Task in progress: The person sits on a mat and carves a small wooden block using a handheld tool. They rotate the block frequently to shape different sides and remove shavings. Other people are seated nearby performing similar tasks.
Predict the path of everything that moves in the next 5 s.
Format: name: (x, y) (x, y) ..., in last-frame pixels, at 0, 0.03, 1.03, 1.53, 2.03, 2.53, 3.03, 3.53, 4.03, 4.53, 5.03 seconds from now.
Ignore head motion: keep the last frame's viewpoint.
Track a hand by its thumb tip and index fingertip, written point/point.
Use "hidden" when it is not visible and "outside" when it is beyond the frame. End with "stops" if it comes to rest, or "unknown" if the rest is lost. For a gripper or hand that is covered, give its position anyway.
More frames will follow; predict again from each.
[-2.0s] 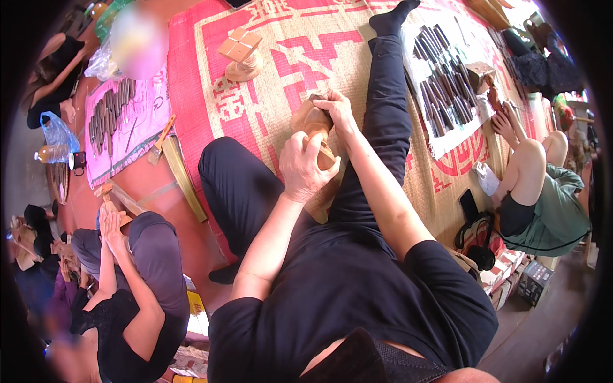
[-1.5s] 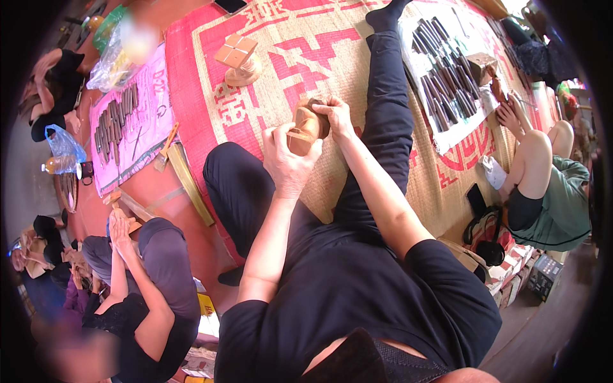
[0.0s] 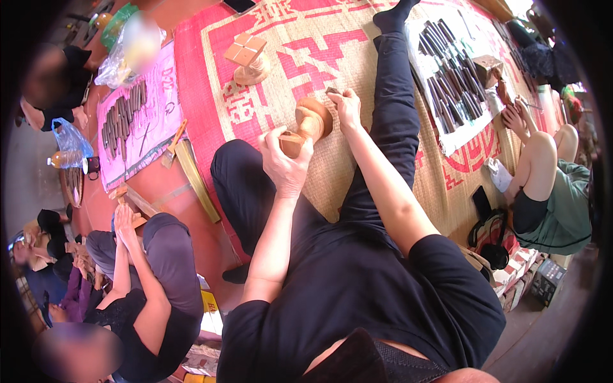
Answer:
carved wooden figurine: (307, 124) (306, 126) (307, 128) (312, 126) (318, 129) (314, 129) (311, 131) (312, 132) (314, 133) (320, 131) (320, 132)
small dark scraping tool: (333, 92) (331, 93) (316, 101) (321, 90) (328, 89) (324, 90) (321, 96) (329, 99) (315, 100) (330, 92) (328, 89)
left hand: (308, 139)/(284, 129) (308, 139)/(283, 129) (313, 141)/(289, 130) (319, 143)/(296, 130) (325, 147)/(304, 131) (321, 148)/(298, 134) (320, 150)/(297, 135) unknown
right hand: (327, 97)/(331, 98) (326, 97)/(330, 98) (312, 105)/(316, 104) (317, 94)/(321, 93) (323, 90)/(328, 91) (321, 94)/(326, 95) (318, 98)/(320, 99) (327, 108)/(325, 101) (318, 108)/(323, 107) (329, 98)/(335, 99) (329, 92)/(333, 95)

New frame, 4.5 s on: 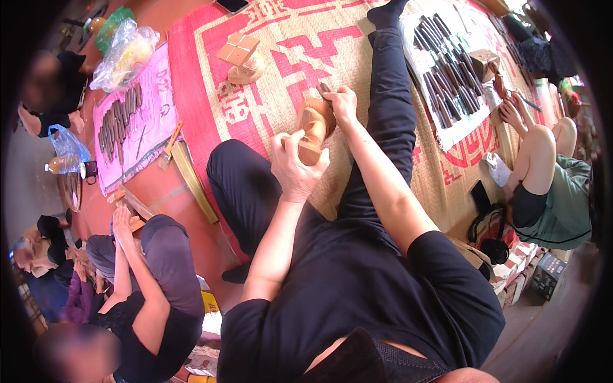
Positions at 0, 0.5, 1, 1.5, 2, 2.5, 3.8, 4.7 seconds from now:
small dark scraping tool: (324, 90) (322, 86) (304, 97) (303, 99) (311, 92) (319, 87) (322, 88) (317, 89)
left hand: (325, 150)/(302, 133) (326, 153)/(305, 135) (327, 153)/(306, 135) (326, 151)/(307, 135) (328, 147)/(306, 130) (314, 135)/(290, 123) (308, 137)/(284, 127) (310, 141)/(287, 130)
right hand: (323, 96)/(329, 97) (323, 89)/(327, 93) (308, 102)/(315, 102) (302, 103)/(312, 100) (312, 93)/(317, 95) (318, 93)/(326, 96) (320, 90)/(325, 93) (318, 90)/(320, 91)

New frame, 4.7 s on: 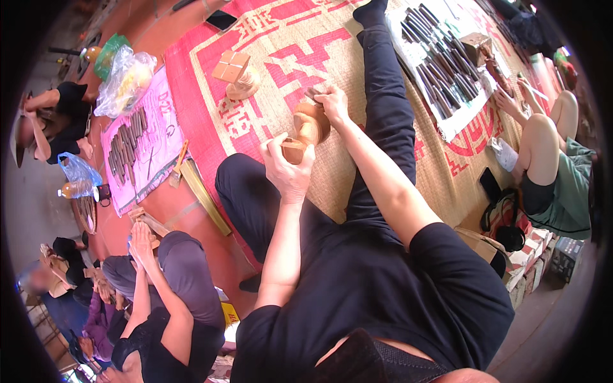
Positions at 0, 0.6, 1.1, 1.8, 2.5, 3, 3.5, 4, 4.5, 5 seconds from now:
carved wooden figurine: (306, 129) (299, 131) (300, 133) (299, 134) (305, 124) (299, 126) (290, 126) (289, 123) (288, 118) (292, 116)
small dark scraping tool: (313, 93) (297, 103) (297, 98) (295, 104) (315, 89) (313, 96) (309, 102) stops
left hand: (310, 145)/(285, 136) (306, 141)/(281, 133) (310, 144)/(285, 135) (309, 144)/(284, 136) (310, 138)/(286, 129) (300, 138)/(277, 132) (290, 132)/(266, 130) (277, 121)/(257, 122) (278, 113)/(258, 114) (282, 111)/(267, 111)
right hand: (315, 93)/(316, 94) (301, 107)/(306, 107) (301, 101)/(308, 99) (299, 108)/(305, 109) (318, 92)/(320, 93) (315, 100)/(320, 101) (313, 107)/(319, 110) stops

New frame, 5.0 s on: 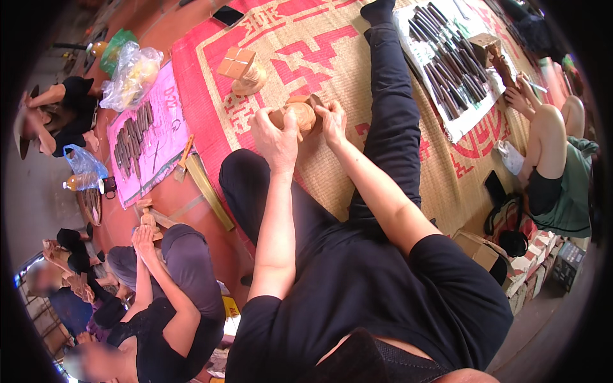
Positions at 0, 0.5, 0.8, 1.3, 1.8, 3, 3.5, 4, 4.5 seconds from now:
carved wooden figurine: (298, 116) (293, 116) (288, 119) (290, 119) (297, 121) (313, 120) (312, 126) (312, 127) (311, 133)
small dark scraping tool: (316, 101) (316, 100) (309, 106) (309, 98) (321, 94) (325, 89) (322, 89) (317, 90) (309, 99)
left hand: (288, 111)/(273, 111) (278, 116)/(265, 118) (272, 119)/(260, 121) (277, 120)/(265, 121) (284, 125)/(272, 124) (320, 137)/(304, 128) (319, 145)/(302, 136) stops
right hand: (319, 106)/(323, 110) (317, 105)/(322, 111) (310, 112)/(316, 116) (311, 102)/(317, 105) (320, 97)/(326, 101) (328, 94)/(333, 96) (324, 94)/(330, 96) (318, 93)/(325, 93) (313, 104)/(319, 105)

